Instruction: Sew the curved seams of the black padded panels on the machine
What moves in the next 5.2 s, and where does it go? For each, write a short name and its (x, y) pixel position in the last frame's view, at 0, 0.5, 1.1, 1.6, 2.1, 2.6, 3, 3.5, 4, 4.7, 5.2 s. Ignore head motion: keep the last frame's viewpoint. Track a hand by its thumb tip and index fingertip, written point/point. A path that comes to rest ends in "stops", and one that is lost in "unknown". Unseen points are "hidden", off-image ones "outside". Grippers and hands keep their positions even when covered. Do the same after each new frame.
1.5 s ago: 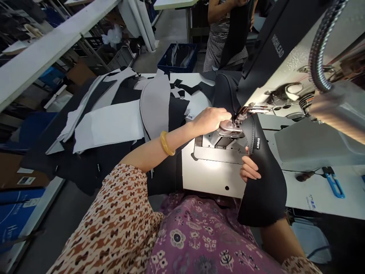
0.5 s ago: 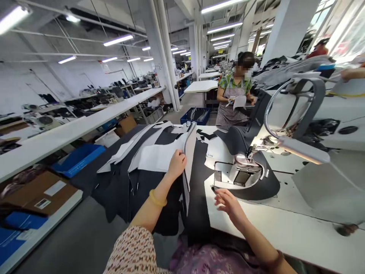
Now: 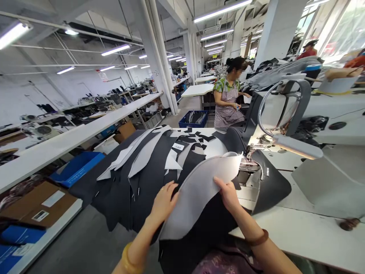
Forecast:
black padded panel with gray backing: (201, 204) (219, 212) (220, 191) (239, 194) (242, 197) (249, 197) (249, 198) (249, 197) (247, 196) (243, 195) (244, 203)
left hand: (184, 195)/(182, 190) (201, 183)/(212, 176) (205, 159)/(200, 165) (226, 155)/(223, 166) (252, 182)/(250, 166) (253, 176)/(253, 162) (253, 173)/(254, 161) (253, 172)/(254, 161) (251, 171)/(254, 162) (235, 171)/(233, 160) (229, 185)/(234, 195)
right hand: (213, 177)/(212, 176) (230, 183)/(230, 178) (237, 188)/(237, 188) (251, 168)/(249, 168) (253, 169)/(253, 168) (260, 157)/(268, 168) (260, 156)/(266, 166) (259, 155)/(265, 166) (259, 156)/(265, 166) (264, 167)/(270, 165) (256, 227)/(255, 227)

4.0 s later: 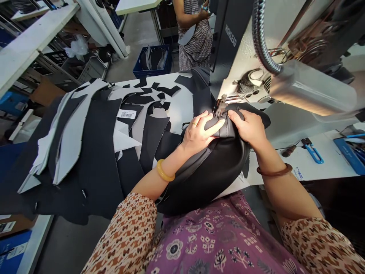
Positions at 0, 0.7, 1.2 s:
black padded panel with gray backing: (214, 160) (211, 158) (212, 167)
left hand: (219, 134)/(222, 121) (201, 136)/(199, 122) (195, 156)/(201, 164)
right hand: (228, 112)/(233, 123) (233, 125)/(238, 120) (222, 186)/(221, 180)

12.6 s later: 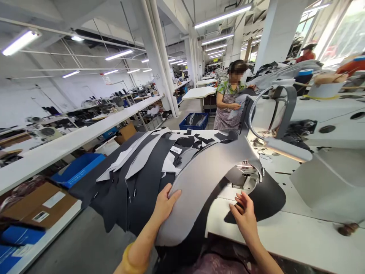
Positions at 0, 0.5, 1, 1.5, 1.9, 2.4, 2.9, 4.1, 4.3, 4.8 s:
black padded panel with gray backing: (200, 194) (212, 207) (219, 208) (227, 197) (230, 186) (235, 195) (238, 198) (238, 195) (236, 194) (235, 192)
left hand: (184, 191)/(177, 196) (197, 208)/(194, 189) (209, 179)/(215, 177) (223, 174)/(219, 175) (219, 158)/(211, 168) (235, 172)/(229, 158) (246, 179)/(248, 165) (241, 171)/(250, 164) stops
right hand: (228, 201)/(234, 194) (213, 196)/(211, 201) (225, 185)/(227, 188) (230, 183)/(231, 179) (248, 198)/(242, 192) (245, 172)/(243, 171) (252, 165)/(259, 167) (253, 158)/(263, 163) (253, 157)/(263, 163) (252, 155)/(261, 162)

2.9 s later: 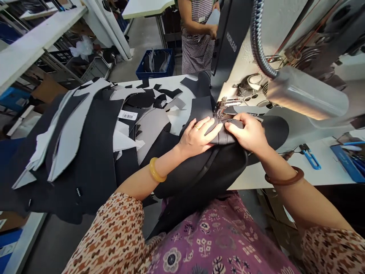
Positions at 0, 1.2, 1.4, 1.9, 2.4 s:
black padded panel with gray backing: (208, 166) (208, 161) (206, 161) (205, 160) (200, 155)
left hand: (216, 144)/(219, 126) (212, 134)/(222, 124) (212, 135)/(222, 125) (212, 133)/(222, 123) (196, 138)/(189, 126)
right hand: (225, 126)/(232, 127) (226, 115)/(236, 121) (226, 115)/(236, 120) (225, 111)/(234, 119) (228, 151)/(231, 135)

